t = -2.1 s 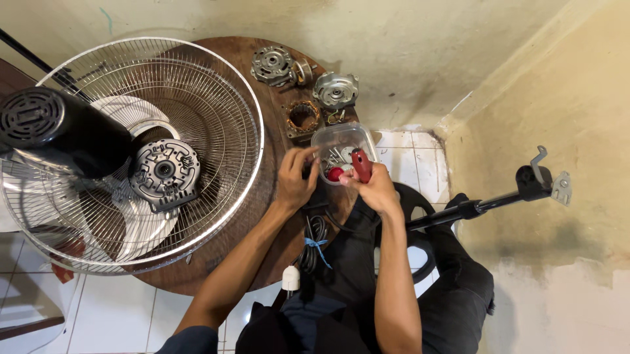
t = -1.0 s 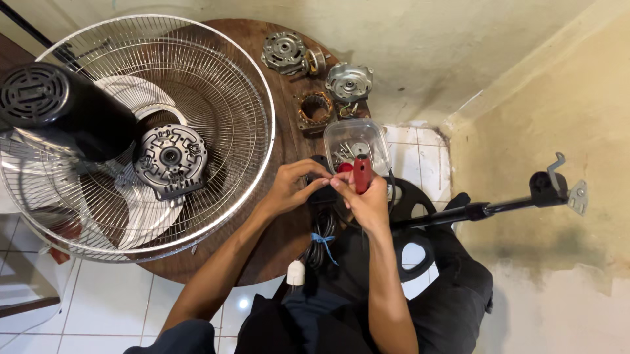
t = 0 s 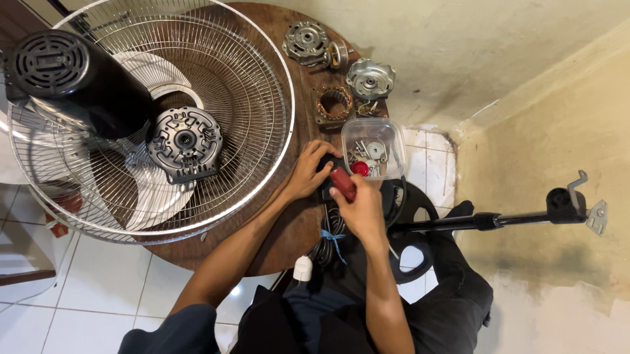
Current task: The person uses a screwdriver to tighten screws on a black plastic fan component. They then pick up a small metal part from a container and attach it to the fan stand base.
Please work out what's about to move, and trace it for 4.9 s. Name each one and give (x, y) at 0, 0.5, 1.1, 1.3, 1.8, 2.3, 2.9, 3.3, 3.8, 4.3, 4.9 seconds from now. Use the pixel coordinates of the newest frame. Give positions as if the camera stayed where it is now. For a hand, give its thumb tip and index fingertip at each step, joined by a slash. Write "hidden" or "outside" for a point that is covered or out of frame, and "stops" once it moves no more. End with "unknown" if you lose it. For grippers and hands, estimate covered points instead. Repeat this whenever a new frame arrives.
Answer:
red-handled screwdriver: (344, 185) (391, 166) (370, 166) (352, 170) (357, 171) (361, 166) (371, 165) (359, 172) (353, 167) (363, 169) (356, 167)
left hand: (331, 165)/(336, 154) (332, 166)/(337, 156) (332, 165)/(337, 155) (334, 167)/(335, 155) (333, 167)/(337, 157) (327, 172)/(335, 157) (372, 181)/(370, 144) (359, 197)/(373, 162) (360, 190)/(371, 154) (360, 185)/(381, 154) (360, 196)/(377, 155)
right hand: (331, 190)/(348, 188) (372, 170)/(383, 151) (353, 172)/(361, 150) (342, 183)/(343, 157) (337, 183)/(355, 173) (341, 180)/(359, 171) (349, 183)/(362, 169) (358, 188)/(357, 184) (341, 186)/(344, 186) (336, 190)/(335, 185) (337, 192)/(338, 188)

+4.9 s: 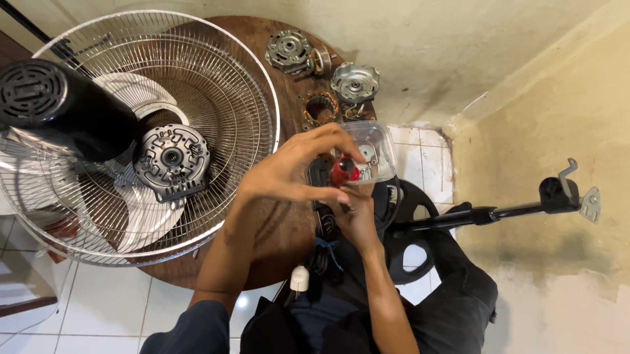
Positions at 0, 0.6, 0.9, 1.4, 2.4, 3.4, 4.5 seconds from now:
red-handled screwdriver: (342, 172) (348, 178) (333, 173) (334, 171) (339, 186) (336, 167) (340, 169)
left hand: (343, 201)/(357, 160) (346, 197)/(362, 162) (347, 190)/(337, 160) (346, 189)/(349, 162) (336, 199)/(352, 174) (338, 177)/(343, 148) (343, 184)/(348, 157)

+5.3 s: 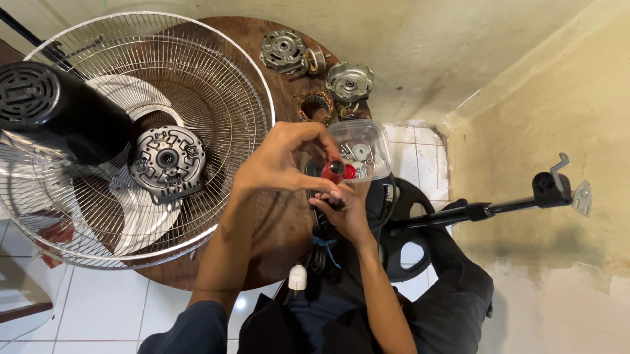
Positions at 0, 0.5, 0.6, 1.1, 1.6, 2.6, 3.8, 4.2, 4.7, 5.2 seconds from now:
left hand: (334, 191)/(333, 158) (336, 185)/(347, 158) (336, 192)/(339, 160) (329, 196)/(340, 171) (331, 186)/(340, 160) (337, 183)/(338, 154) (333, 184)/(342, 156) (337, 179)/(333, 151) (338, 180)/(345, 154) (338, 178)/(347, 154)

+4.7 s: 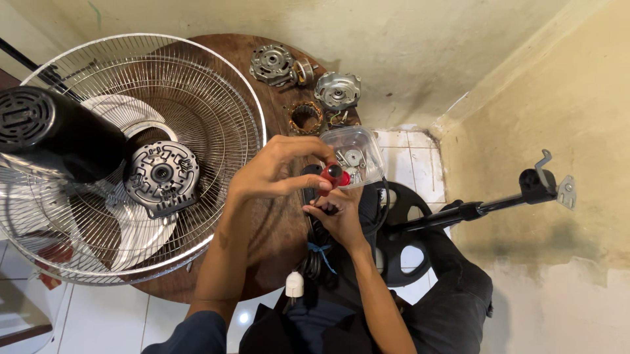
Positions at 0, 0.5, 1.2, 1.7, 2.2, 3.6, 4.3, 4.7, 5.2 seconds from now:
red-handled screwdriver: (330, 177) (326, 171) (325, 180) (330, 171) (324, 180) (328, 183) (385, 211) (457, 193) (403, 158)
left hand: (326, 187)/(332, 161) (326, 184)/(334, 161) (323, 195)/(333, 175) (329, 184)/(329, 156) (321, 196)/(335, 170) (324, 200)/(333, 172) (333, 159)/(335, 143) (332, 147)/(324, 134) (328, 149)/(325, 141)
right hand: (306, 208)/(318, 209) (305, 209)/(318, 208) (307, 209)/(316, 208) (306, 205)/(321, 209) (306, 208)/(315, 208) (307, 207)/(316, 208) (342, 197)/(340, 195) (409, 184)/(407, 175) (384, 179)/(385, 174)

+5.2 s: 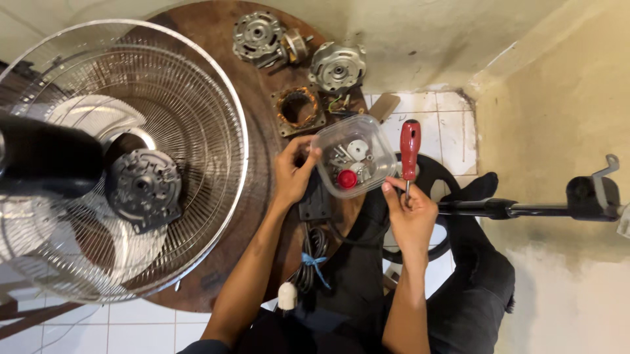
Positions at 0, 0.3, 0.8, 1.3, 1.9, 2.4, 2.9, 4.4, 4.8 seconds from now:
red-handled screwdriver: (409, 159) (410, 155) (404, 146) (391, 130) (361, 130) (387, 129) (374, 131) (365, 122) (365, 123)
small red cap: (346, 179) (348, 171) (345, 167) (343, 167) (338, 168) (342, 170) (341, 170) (360, 154) (360, 158)
right hand: (385, 185)/(386, 178) (379, 178)/(383, 173) (380, 171)/(384, 165) (365, 166)/(375, 172) (355, 166)/(360, 177) (374, 165)/(379, 181) (355, 167)/(366, 178) (344, 161)/(365, 158) (340, 167)/(364, 163)

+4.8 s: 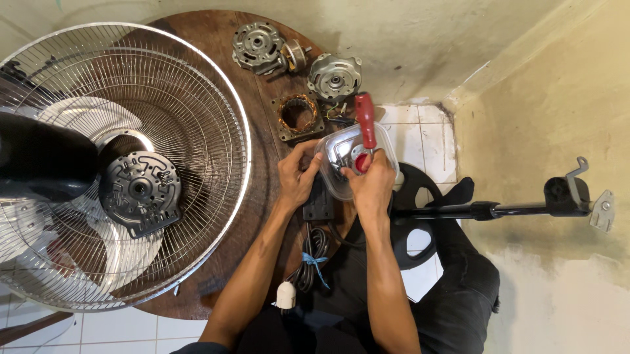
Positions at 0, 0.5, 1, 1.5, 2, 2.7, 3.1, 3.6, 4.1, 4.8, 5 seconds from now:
red-handled screwdriver: (366, 129) (366, 130) (367, 129) (358, 130) (383, 136) (361, 150) (372, 140) (366, 135) (414, 133) (427, 166) (452, 200)
clear plastic parts container: (356, 160) (356, 161) (356, 161) (355, 160) (354, 157) (356, 164) (354, 160) (353, 159) (353, 163) (379, 186) (400, 223)
small red cap: (362, 162) (360, 164) (360, 167) (354, 170) (359, 169) (346, 179) (344, 177) (345, 178) (344, 179) (367, 204) (387, 244)
left hand: (320, 153)/(321, 141) (320, 154)/(320, 141) (320, 154)/(320, 141) (320, 152)/(320, 140) (319, 152)/(318, 140) (321, 154)/(320, 141) (320, 153)/(319, 140) (319, 153)/(319, 141) (318, 153)/(318, 141) (347, 181)/(343, 152) (388, 240)/(402, 227)
right hand: (342, 171)/(366, 167) (344, 165)/(366, 164) (350, 165)/(366, 162) (359, 163)/(362, 163) (375, 170)/(371, 162) (357, 175)/(359, 176) (362, 173)/(365, 170) (364, 159)/(368, 161) (382, 155)/(399, 168) (413, 189)/(421, 195) (439, 227)/(444, 232)

